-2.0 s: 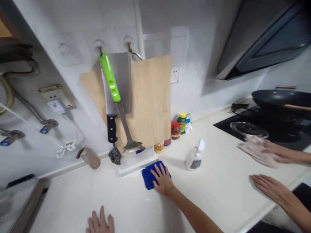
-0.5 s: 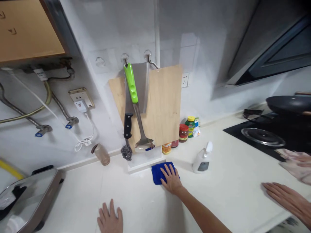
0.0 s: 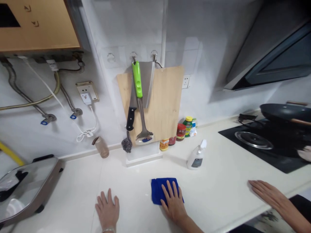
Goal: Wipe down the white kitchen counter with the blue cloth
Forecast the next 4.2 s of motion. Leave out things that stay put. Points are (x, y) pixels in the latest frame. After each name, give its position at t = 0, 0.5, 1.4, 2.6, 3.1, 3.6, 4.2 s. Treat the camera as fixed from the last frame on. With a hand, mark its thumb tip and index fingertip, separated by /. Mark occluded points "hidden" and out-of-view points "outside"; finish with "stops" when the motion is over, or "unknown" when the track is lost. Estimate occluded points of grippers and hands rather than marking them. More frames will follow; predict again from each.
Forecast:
blue cloth: (166, 191) (171, 199) (171, 199) (171, 198) (169, 198) (168, 191) (160, 168)
left hand: (113, 198)/(108, 191) (114, 198)/(109, 190) (115, 198)/(110, 190) (114, 201)/(111, 193) (115, 201)/(111, 192) (108, 185)/(107, 180) (110, 182)/(106, 174)
right hand: (162, 200)/(162, 185) (166, 200)/(165, 188) (150, 204)/(153, 190) (180, 192)/(182, 191) (176, 188)/(179, 180) (162, 188)/(167, 178) (156, 166)/(161, 159)

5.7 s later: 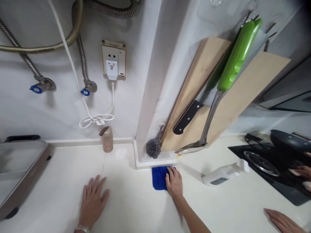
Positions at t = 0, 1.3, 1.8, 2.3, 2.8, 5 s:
blue cloth: (163, 178) (175, 181) (163, 183) (140, 201) hidden (123, 164)
right hand: (167, 175)/(168, 167) (170, 183)/(171, 172) (157, 185)/(160, 174) (132, 210)/(136, 190) outside/(173, 229) unknown

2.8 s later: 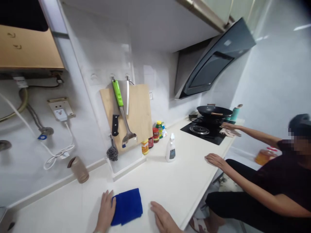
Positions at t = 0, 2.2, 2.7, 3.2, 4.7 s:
blue cloth: hidden (102, 186) (102, 176) (104, 202) (148, 197)

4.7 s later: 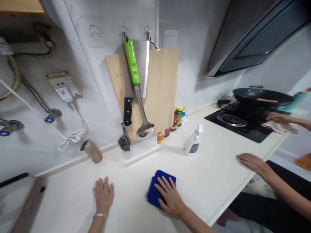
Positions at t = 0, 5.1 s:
blue cloth: (161, 190) (160, 218)
right hand: (160, 200)/(155, 184) outside/(153, 208)

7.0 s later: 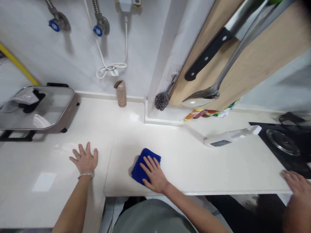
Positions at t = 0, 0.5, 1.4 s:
blue cloth: (146, 166) (178, 179) (130, 118)
right hand: (143, 182)/(140, 165) (177, 190)/(172, 175) (129, 124)/(126, 116)

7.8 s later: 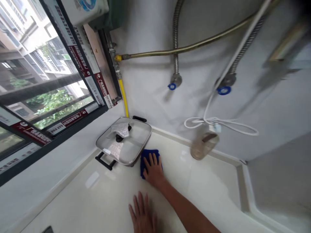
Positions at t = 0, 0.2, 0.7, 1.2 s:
blue cloth: (151, 164) (162, 191) outside outside
left hand: (149, 210)/(147, 195) (150, 209)/(145, 193) (158, 208)/(150, 192) unknown
right hand: (144, 169)/(145, 157) (154, 204)/(153, 185) outside outside

